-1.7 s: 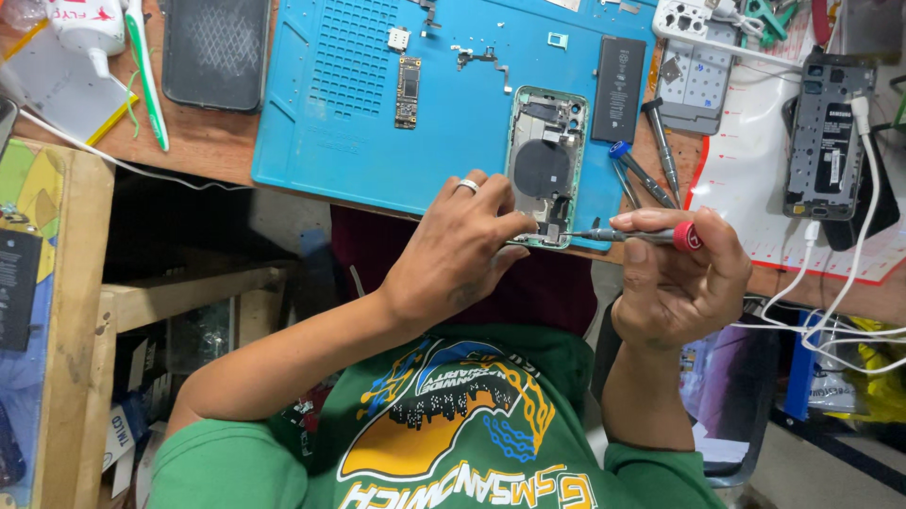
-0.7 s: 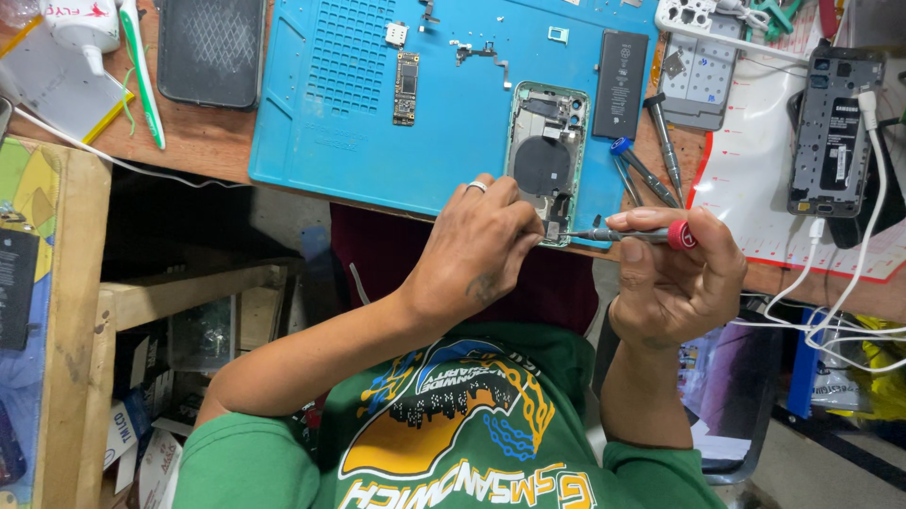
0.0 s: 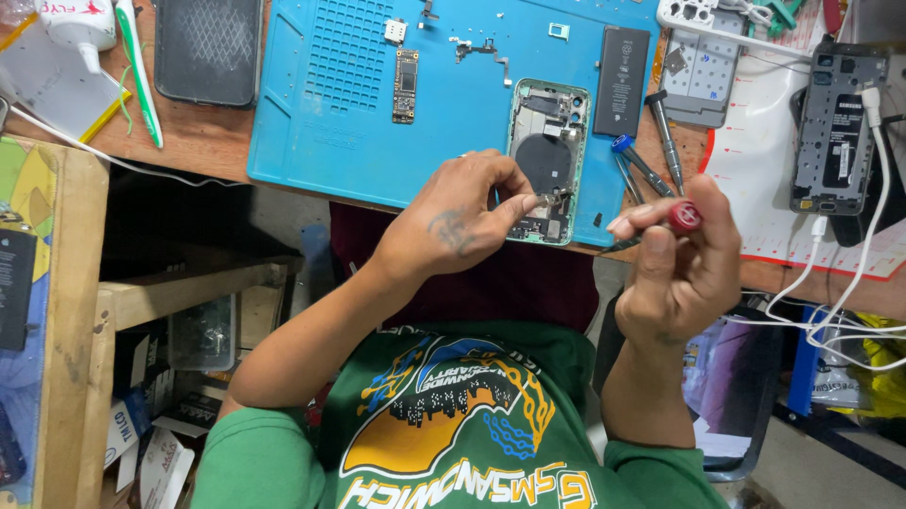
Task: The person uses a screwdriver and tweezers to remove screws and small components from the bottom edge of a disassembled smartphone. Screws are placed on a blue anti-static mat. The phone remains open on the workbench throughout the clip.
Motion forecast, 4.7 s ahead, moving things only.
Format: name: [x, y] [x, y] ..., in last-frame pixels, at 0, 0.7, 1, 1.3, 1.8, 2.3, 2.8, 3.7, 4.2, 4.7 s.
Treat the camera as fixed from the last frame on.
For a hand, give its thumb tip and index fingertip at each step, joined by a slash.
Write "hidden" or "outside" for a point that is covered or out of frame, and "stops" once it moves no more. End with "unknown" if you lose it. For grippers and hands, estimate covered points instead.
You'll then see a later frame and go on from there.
red-capped screwdriver: [654, 230] [593, 218] [595, 218] [597, 216] [588, 226] [620, 227] [623, 231] [629, 239] [672, 223] [653, 230]
small silver metal bracket: [542, 201] [552, 215] [544, 213] [545, 216] [530, 215] [387, 116] [285, 35] [283, 37] [275, 44] [267, 51]
left hand: [532, 201]/[522, 200] [545, 210]/[541, 213] [535, 199]/[541, 198] [523, 204]/[533, 204] [516, 228]/[527, 207] [394, 129]/[392, 102] [278, 70]/[269, 73] [280, 78]/[275, 70] [372, 99]/[364, 88] [513, 252]/[509, 203]
right hand: [650, 225]/[690, 188] [561, 217]/[570, 202] [558, 216]/[569, 204] [564, 212]/[570, 199] [553, 220]/[563, 202] [583, 211]/[592, 182] [580, 214]/[592, 189] [583, 215]/[598, 194] [651, 207]/[637, 209] [661, 224]/[632, 213]

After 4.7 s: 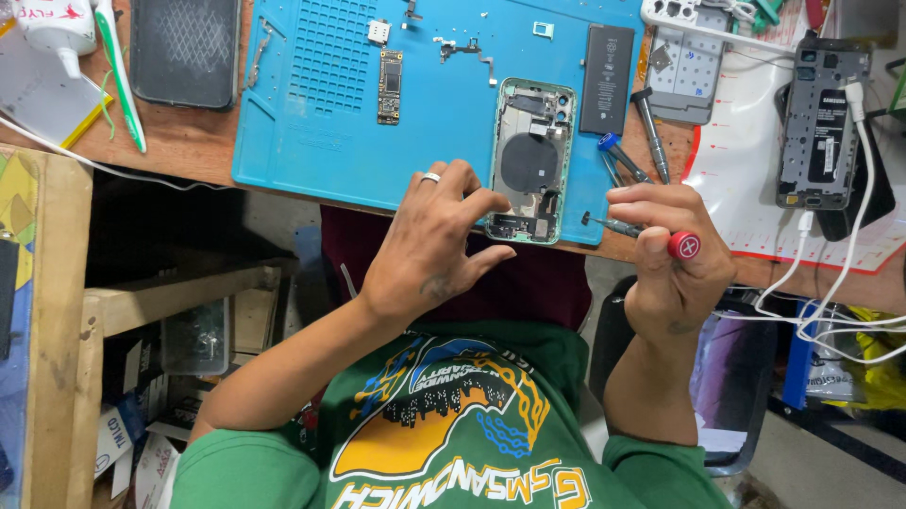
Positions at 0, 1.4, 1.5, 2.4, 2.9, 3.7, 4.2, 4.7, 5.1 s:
red-capped screwdriver: [644, 233] [634, 237] [631, 235] [676, 139] [666, 145] [665, 163] stops
metal tweezers: [613, 173] [613, 173] [613, 173] [613, 173] [613, 173] [633, 220] [668, 232] [624, 243] [599, 251]
left hand: [507, 255]/[502, 206] [504, 229]/[502, 212] stops
right hand: [653, 226]/[624, 215] [607, 236]/[636, 215] [608, 237]/[643, 214] [664, 144]/[689, 104] [665, 157]/[687, 122] [639, 226]/[627, 226] [670, 267]/[672, 213] [600, 238]/[609, 225] [572, 241]/[577, 234]

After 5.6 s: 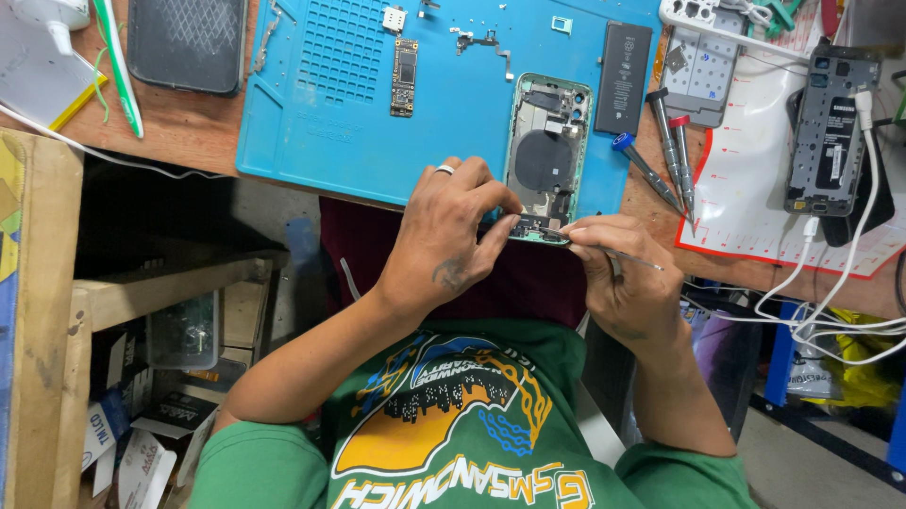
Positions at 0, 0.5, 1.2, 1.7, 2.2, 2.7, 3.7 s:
metal tweezers: [602, 247] [606, 251] [620, 251] [621, 250] [622, 239] [623, 233] [634, 232]
right hand: [570, 239]/[580, 230] [569, 240]/[582, 230] [586, 242]/[595, 232] [586, 241]/[593, 232] [593, 236]/[599, 228] [603, 232]/[608, 223] [615, 229]/[619, 219]

